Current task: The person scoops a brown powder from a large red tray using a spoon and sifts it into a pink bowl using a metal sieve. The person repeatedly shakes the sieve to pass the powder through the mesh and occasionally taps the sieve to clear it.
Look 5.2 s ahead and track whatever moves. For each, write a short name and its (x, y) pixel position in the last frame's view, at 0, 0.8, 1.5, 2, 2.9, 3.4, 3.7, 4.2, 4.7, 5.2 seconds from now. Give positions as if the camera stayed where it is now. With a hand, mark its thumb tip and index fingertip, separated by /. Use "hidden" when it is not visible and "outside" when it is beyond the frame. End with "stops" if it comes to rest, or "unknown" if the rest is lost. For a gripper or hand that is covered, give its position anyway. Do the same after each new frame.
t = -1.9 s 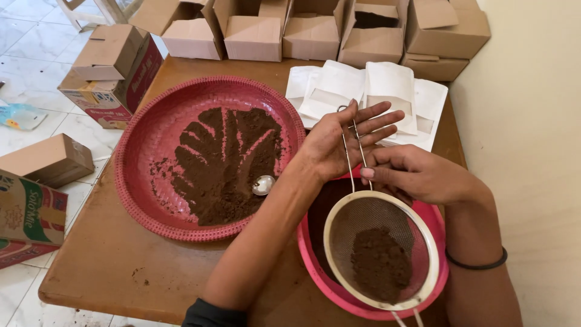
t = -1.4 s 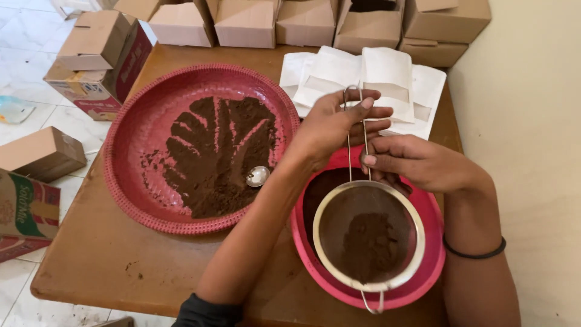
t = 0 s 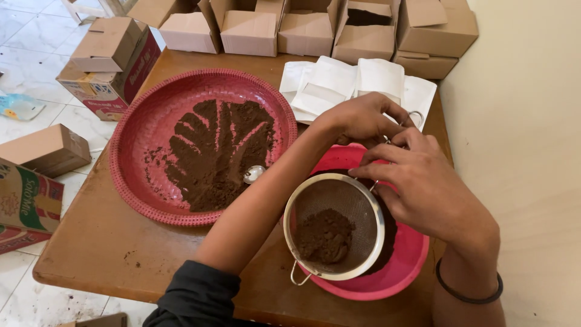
metal mesh sieve: (333, 226) (342, 233) (352, 230) (362, 223) (386, 200) (400, 196) (409, 195) (398, 199) (387, 202) (387, 202)
metal spoon: (256, 174) (256, 174) (256, 174) (256, 174) (256, 174) (259, 174) (246, 184) (227, 198) (230, 196) (234, 193)
left hand: (405, 134)/(412, 139) (432, 145)/(407, 151) (446, 139)/(411, 146) (394, 138)/(390, 151) (299, 156)/(327, 146) (293, 182)/(296, 172) (276, 169)/(281, 163) (221, 227)/(237, 218) (268, 198)/(267, 184) (292, 174)/(307, 155)
right hand: (376, 183)/(352, 173) (393, 197)/(360, 185) (395, 192)/(370, 186) (403, 193)/(384, 180) (435, 190)/(418, 160) (447, 193)/(433, 163) (458, 192)/(443, 162) (444, 200)/(429, 168) (436, 198)/(423, 170) (441, 200)/(427, 172)

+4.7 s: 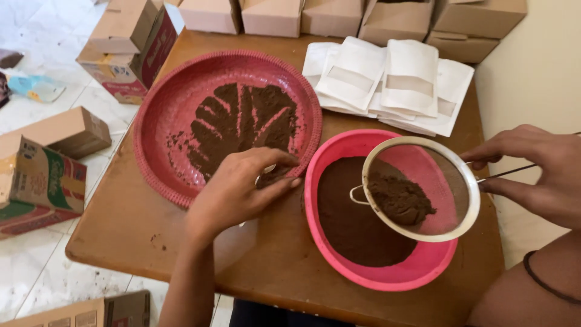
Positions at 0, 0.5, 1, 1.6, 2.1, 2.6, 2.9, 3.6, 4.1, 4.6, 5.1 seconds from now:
metal mesh sieve: (420, 189) (419, 189) (414, 189) (412, 189) (411, 188) (412, 187) (411, 184) (401, 180) (400, 180) (400, 178) (399, 171)
pink plastic bowl: (382, 210) (379, 210) (370, 201) (374, 198) stops
left hand: (298, 181)/(297, 166) (319, 158)/(334, 138) (319, 145)/(327, 130) (307, 154)/(320, 130) (307, 155)/(317, 133) (313, 156)/(317, 134) (344, 166)/(350, 109) (342, 186)/(349, 120) (340, 186)/(347, 120) (343, 179)/(332, 150) (344, 169)/(332, 160)
right hand: (476, 186)/(463, 156) (480, 188)/(467, 159) (476, 186)/(460, 161) (474, 185)/(460, 160) (472, 187)/(458, 161) (474, 186)/(461, 161) (471, 185)/(461, 159) (462, 186)/(452, 161) (459, 187)/(452, 164) (460, 187)/(451, 162) (457, 185)/(447, 165)

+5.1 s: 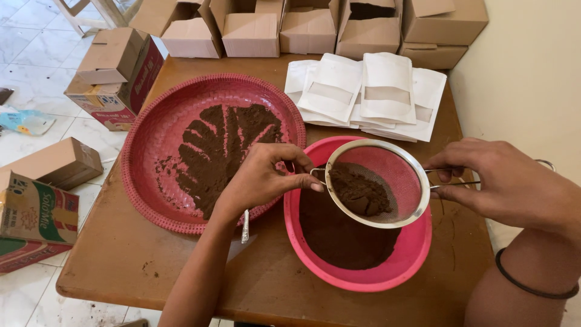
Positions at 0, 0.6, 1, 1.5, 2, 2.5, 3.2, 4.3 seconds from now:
metal mesh sieve: (378, 183) (375, 181) (370, 180) (386, 174) (380, 167) (385, 166) (396, 176) (407, 182)
left hand: (323, 187)/(311, 179) (325, 174)/(316, 175) (316, 164)/(307, 179) (323, 171)/(306, 126) (324, 165)/(304, 126) (325, 166)/(306, 128) (335, 174)/(318, 135) (349, 182)/(328, 139)
right hand: (436, 193)/(424, 173) (434, 193)/(422, 174) (432, 199)/(423, 179) (441, 194)/(432, 167) (433, 190)/(427, 163) (436, 187)/(431, 164) (446, 197)/(437, 173) (460, 201)/(449, 180)

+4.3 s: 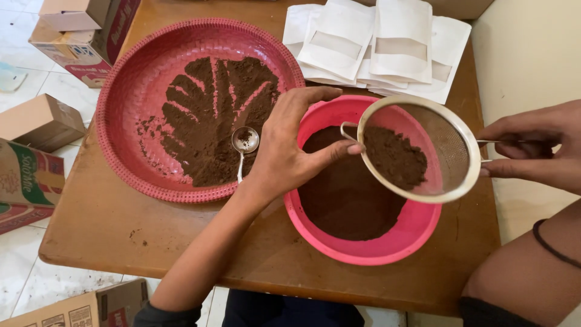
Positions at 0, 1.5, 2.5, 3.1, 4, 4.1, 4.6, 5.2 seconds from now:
metal mesh sieve: (418, 149) (376, 141) (395, 122) (398, 112) (392, 123) (395, 116) (397, 111) (403, 114)
left hand: (358, 148)/(335, 95) (326, 134)/(296, 74) (339, 109)/(331, 54) (342, 100)/(330, 54) (339, 101)/(326, 58) (339, 105)/(327, 59) (342, 94)/(331, 52) (346, 95)/(335, 54)
right hand: (478, 172)/(468, 147) (434, 164)/(426, 133) (453, 153)/(446, 126) (451, 145)/(455, 123) (455, 150)/(447, 131) (450, 146)/(449, 127) (455, 143)/(448, 119) (462, 147)/(455, 121)

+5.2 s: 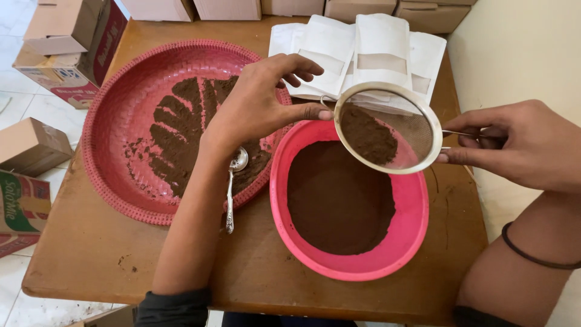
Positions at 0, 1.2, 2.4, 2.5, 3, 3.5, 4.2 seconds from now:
metal mesh sieve: (388, 128) (395, 146) (410, 148) (412, 145) (418, 157) (411, 169) (402, 161)
left hand: (330, 115)/(318, 76) (341, 134)/(329, 85) (345, 142)/(335, 90) (346, 140)/(332, 91) (351, 149)/(340, 90) (347, 170)/(343, 93) (341, 170)/(338, 98)
right hand: (445, 158)/(438, 133) (458, 175)/(447, 147) (466, 176)/(463, 150) (470, 173)/(465, 149) (477, 183)/(467, 158) (473, 192)/(458, 161) (462, 188)/(452, 155)

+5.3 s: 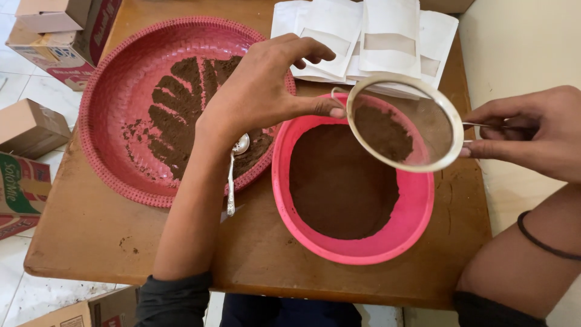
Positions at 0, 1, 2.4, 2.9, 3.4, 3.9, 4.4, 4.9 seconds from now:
metal mesh sieve: (405, 123) (390, 103) (385, 96) (395, 106) (411, 111) (423, 126) (426, 130) (430, 135)
left hand: (343, 108)/(330, 62) (336, 86)/(316, 48) (328, 81)/(308, 41) (341, 89)/(320, 49) (348, 97)/(330, 56) (366, 111)/(350, 65) (368, 113)/(351, 67) (371, 125)/(357, 72)
right hand: (462, 155)/(458, 128) (445, 136)/(443, 117) (438, 134)/(437, 112) (448, 139)/(444, 117) (464, 145)/(461, 120) (479, 155)/(471, 129) (485, 158)/(474, 128) (488, 163)/(477, 134)

